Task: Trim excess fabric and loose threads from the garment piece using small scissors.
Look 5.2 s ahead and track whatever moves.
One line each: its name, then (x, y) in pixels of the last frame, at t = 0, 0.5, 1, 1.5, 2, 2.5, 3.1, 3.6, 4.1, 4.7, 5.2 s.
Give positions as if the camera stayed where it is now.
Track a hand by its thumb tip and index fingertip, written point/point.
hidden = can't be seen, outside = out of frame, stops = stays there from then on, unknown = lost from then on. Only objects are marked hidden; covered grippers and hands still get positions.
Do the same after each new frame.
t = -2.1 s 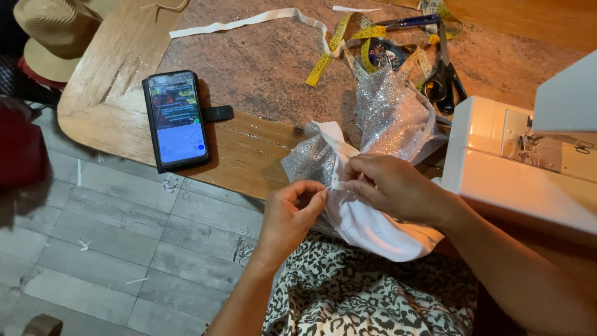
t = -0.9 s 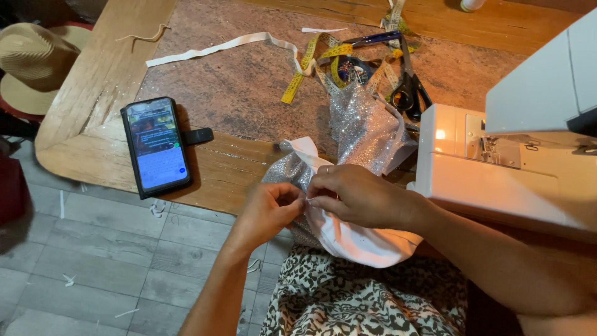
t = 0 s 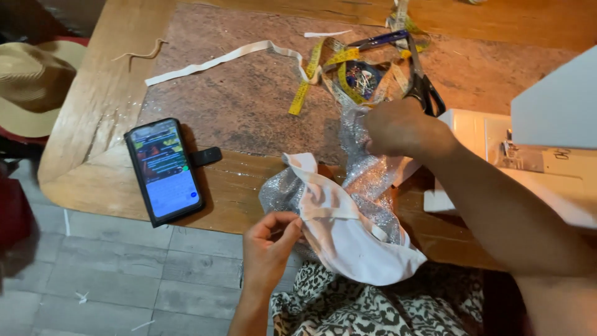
silver glitter garment with white lining: (345, 191) (315, 185) (310, 186) (299, 187) (301, 187) stops
small blue thread snips: (378, 41) (378, 41) (363, 47) (350, 112) (332, 200) (354, 258) (359, 261) (357, 261) (356, 261) (355, 231) (336, 226)
left hand: (300, 222)/(302, 220) (294, 216)/(296, 213) (296, 216)/(298, 216) (287, 215)/(291, 214) (312, 220)/(317, 219) (322, 226)/(323, 221) (321, 230)/(322, 226) (322, 230)/(324, 227) (320, 228)/(322, 226) (320, 230)/(320, 227) (317, 231)/(319, 231)
right hand: (370, 146)/(388, 148) (419, 81)/(417, 79) (382, 56)/(377, 43) (347, 8)/(346, 34) (318, 213)/(324, 199) (359, 236)/(333, 247) (342, 227)/(339, 249) (339, 229)/(338, 248) (336, 231)/(336, 249) (337, 236)/(338, 223) (323, 231)/(330, 229)

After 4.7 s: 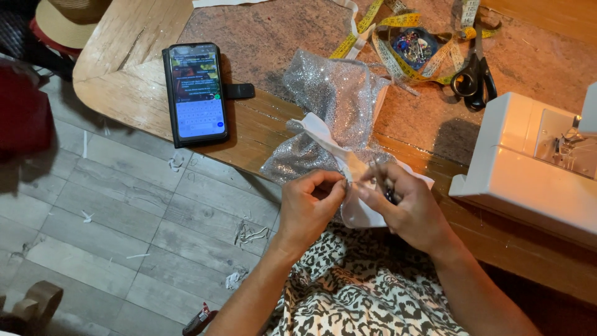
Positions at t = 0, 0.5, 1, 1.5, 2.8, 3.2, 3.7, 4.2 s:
small blue thread snips: (385, 185) (365, 178) (377, 167) (379, 216) (388, 176) (367, 175) stops
right hand: (362, 191)/(364, 180) (347, 185)/(354, 185) (359, 172)/(365, 176) (374, 186)/(349, 202) (375, 175)/(370, 167) (347, 179)/(352, 169) (348, 186)/(344, 171) (347, 187)/(343, 170)

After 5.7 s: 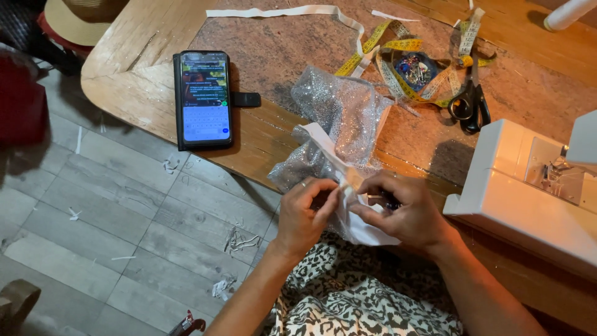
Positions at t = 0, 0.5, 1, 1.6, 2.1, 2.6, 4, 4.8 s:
small blue thread snips: (388, 198) (371, 192) (363, 199) (380, 188) (365, 222) (366, 210) (360, 228) (375, 193)
right hand: (351, 205)/(356, 192) (352, 191)/(360, 195) (339, 198)/(343, 203) (354, 197)/(358, 176) (361, 191)/(334, 215) (346, 207)/(344, 201) (350, 202)/(338, 224) (341, 201)/(358, 180)

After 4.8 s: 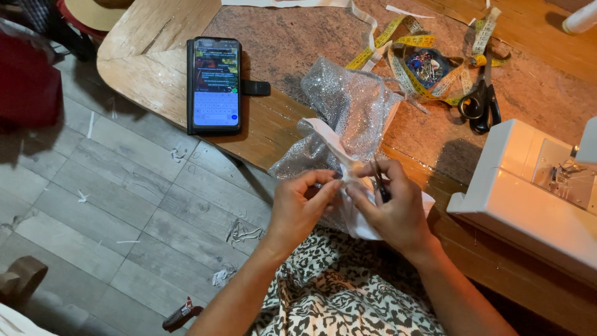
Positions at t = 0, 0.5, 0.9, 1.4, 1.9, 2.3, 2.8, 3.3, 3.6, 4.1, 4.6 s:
silver glitter garment with white lining: (345, 149) (358, 155) (376, 170) (374, 158) stops
small blue thread snips: (381, 185) (415, 181) (474, 202) (396, 248) (407, 259) (425, 236) (421, 231) (426, 224) (427, 222) (425, 203) (433, 201)
left hand: (341, 183)/(340, 185) (348, 159)/(369, 145) (428, 155)/(413, 161) (374, 206)/(362, 216) (385, 229)/(368, 225) (368, 220)/(365, 215) (377, 221)/(372, 215) (377, 221)/(373, 216) (382, 223)/(377, 219) (381, 214)/(380, 213) (381, 217)/(380, 213)
right hand: (347, 191)/(364, 171) (386, 188)/(394, 171) (441, 196)/(457, 185) (370, 243)/(384, 237) (378, 247)/(387, 249) (387, 224)/(404, 226) (386, 215)/(410, 221) (396, 210)/(419, 216) (384, 220)/(414, 219) (386, 212)/(409, 203) (395, 206)/(420, 199)

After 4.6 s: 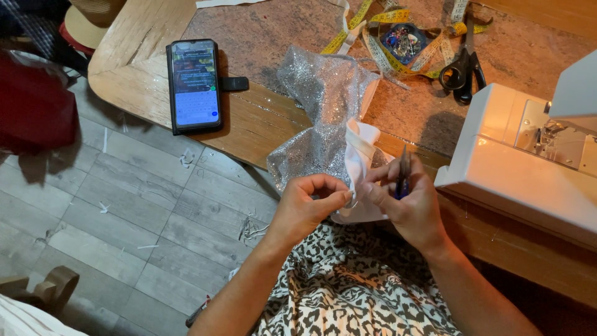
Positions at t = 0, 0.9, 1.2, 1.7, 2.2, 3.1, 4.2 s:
silver glitter garment with white lining: (336, 137) (316, 123) (339, 144) (337, 142) (329, 137) stops
small blue thread snips: (403, 175) (368, 176) (364, 193) (359, 215) (378, 160) (402, 181) (386, 175)
left hand: (351, 196)/(352, 192) (337, 142)/(341, 119) (300, 206)/(319, 184) (327, 161)/(322, 161) (338, 158)/(323, 147) (352, 165)/(342, 157) (366, 180)/(349, 158)
right hand: (366, 184)/(391, 175) (339, 175)/(334, 173) (342, 218)/(318, 195) (335, 218)/(335, 208) (348, 164)/(357, 145) (361, 172)/(369, 160) (362, 167)/(367, 166)

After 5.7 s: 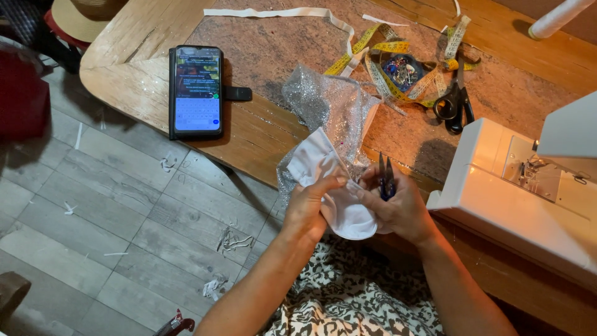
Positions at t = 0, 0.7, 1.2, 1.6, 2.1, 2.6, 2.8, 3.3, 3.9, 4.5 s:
silver glitter garment with white lining: (333, 154) (332, 156) (335, 152) (343, 156) (349, 159) (343, 153) (341, 155) (349, 160) stops
small blue thread snips: (386, 179) (395, 174) (375, 171) (378, 168) (393, 159) (365, 160) (362, 168) (376, 200) (363, 202) (362, 203)
left hand: (350, 179)/(331, 175) (357, 187)/(340, 173) (326, 179)/(338, 175) (331, 180)/(336, 183) (339, 174)/(342, 167) (345, 186)/(345, 178) (354, 187)/(352, 179) (348, 200)/(347, 195) (342, 194)/(350, 203) (342, 198)/(352, 206)
right hand: (355, 196)/(360, 177) (363, 187)/(370, 170) (347, 189)/(348, 170) (350, 188)/(352, 167) (369, 167)/(366, 159) (339, 171)/(347, 158) (348, 178)/(348, 161) (354, 201)/(353, 215) (351, 205)/(354, 224) (350, 205)/(353, 224)

